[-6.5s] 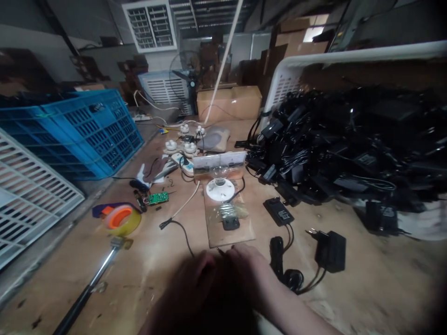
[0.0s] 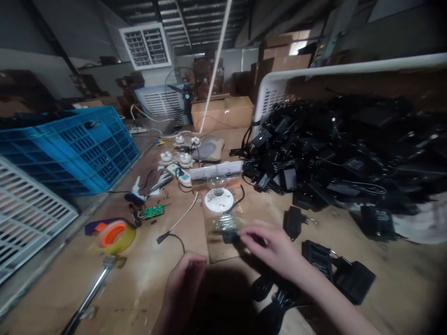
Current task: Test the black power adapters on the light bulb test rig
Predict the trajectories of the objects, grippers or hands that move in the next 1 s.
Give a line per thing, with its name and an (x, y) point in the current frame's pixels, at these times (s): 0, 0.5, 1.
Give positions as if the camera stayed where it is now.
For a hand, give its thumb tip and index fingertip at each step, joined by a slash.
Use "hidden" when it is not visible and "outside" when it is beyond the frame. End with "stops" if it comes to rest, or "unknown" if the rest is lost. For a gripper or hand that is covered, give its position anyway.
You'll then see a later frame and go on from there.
left hand: (206, 260)/(206, 270) (214, 272)/(215, 280) (213, 279)/(212, 278)
right hand: (241, 234)/(235, 236) (246, 273)/(238, 277) (252, 276)/(244, 280)

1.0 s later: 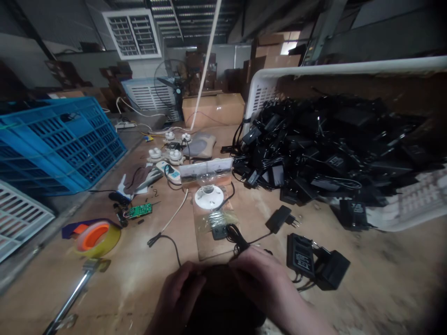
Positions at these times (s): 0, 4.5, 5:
black power adapter: (279, 220) (229, 241) (297, 225)
right hand: (239, 271)/(231, 275) (244, 242)/(235, 237) (329, 166)/(315, 163)

